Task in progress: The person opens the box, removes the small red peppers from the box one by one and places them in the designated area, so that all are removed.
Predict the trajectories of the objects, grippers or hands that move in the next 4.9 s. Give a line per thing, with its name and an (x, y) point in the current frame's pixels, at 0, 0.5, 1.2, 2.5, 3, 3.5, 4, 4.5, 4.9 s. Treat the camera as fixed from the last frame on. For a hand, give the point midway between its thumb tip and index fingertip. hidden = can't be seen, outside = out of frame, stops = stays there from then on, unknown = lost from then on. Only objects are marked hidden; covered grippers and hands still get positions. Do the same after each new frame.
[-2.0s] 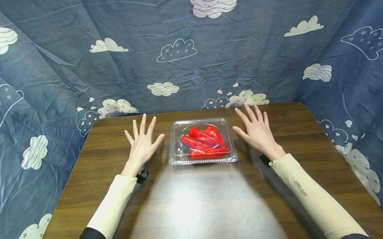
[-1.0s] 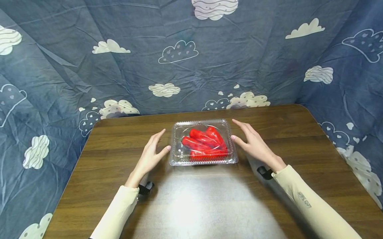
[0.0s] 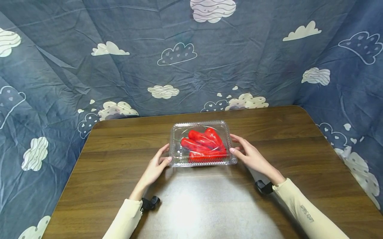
left hand: (176, 151) (177, 154) (177, 155) (176, 155) (177, 154) (177, 154) (178, 156) (178, 158) (178, 160)
right hand: (235, 142) (237, 145) (238, 150) (237, 150) (236, 149) (236, 150) (236, 150) (235, 153) (235, 155)

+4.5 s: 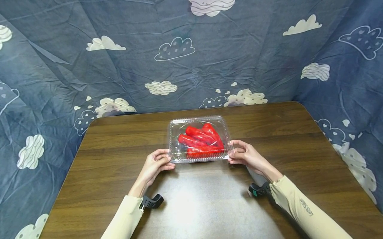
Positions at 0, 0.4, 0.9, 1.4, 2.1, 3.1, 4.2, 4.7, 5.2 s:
left hand: (176, 155) (176, 157) (177, 158) (177, 158) (177, 158) (176, 158) (176, 157) (172, 151) (173, 146)
right hand: (234, 150) (234, 151) (233, 152) (234, 155) (233, 154) (234, 154) (233, 139) (232, 135) (231, 128)

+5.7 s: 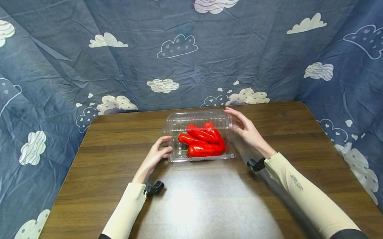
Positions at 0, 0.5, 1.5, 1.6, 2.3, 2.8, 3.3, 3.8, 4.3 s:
clear plastic clamshell box: (200, 137) (200, 136) (196, 138) (196, 138) (194, 138) (192, 138) (190, 138) (189, 139) (187, 140)
small red pepper: (200, 133) (200, 133) (197, 141) (197, 141) (196, 143) (195, 145) (193, 145) (191, 146) (190, 147)
small red pepper: (215, 133) (215, 133) (212, 141) (212, 141) (212, 143) (211, 143) (209, 144) (207, 144) (206, 146)
left hand: (178, 142) (178, 143) (174, 150) (174, 150) (172, 153) (170, 153) (169, 149) (168, 149) (166, 150)
right hand: (232, 119) (236, 117) (229, 113) (228, 113) (225, 110) (222, 109) (219, 109) (217, 110) (216, 112)

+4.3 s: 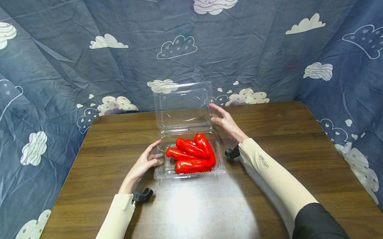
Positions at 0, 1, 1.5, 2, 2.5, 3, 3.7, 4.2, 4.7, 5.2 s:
right hand: (216, 112) (216, 118) (218, 119) (221, 118) (217, 119) (208, 124) (198, 136) (195, 144) (193, 148) (196, 149)

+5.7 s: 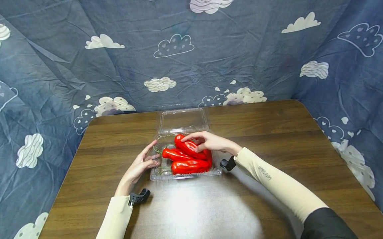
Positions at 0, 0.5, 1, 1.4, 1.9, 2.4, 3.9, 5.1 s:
small red pepper: (189, 146) (192, 143) (197, 141) (203, 138) (210, 136) (216, 136) (223, 140) (224, 141)
right hand: (195, 145) (197, 140) (200, 137) (206, 133) (213, 131) (220, 129) (228, 133) (228, 136)

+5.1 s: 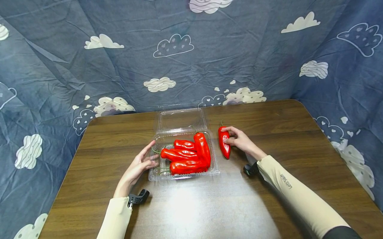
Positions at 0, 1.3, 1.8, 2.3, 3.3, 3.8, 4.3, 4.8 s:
right hand: (228, 136) (233, 128) (229, 128) (221, 131) (207, 138) (203, 138) (201, 144) (200, 148)

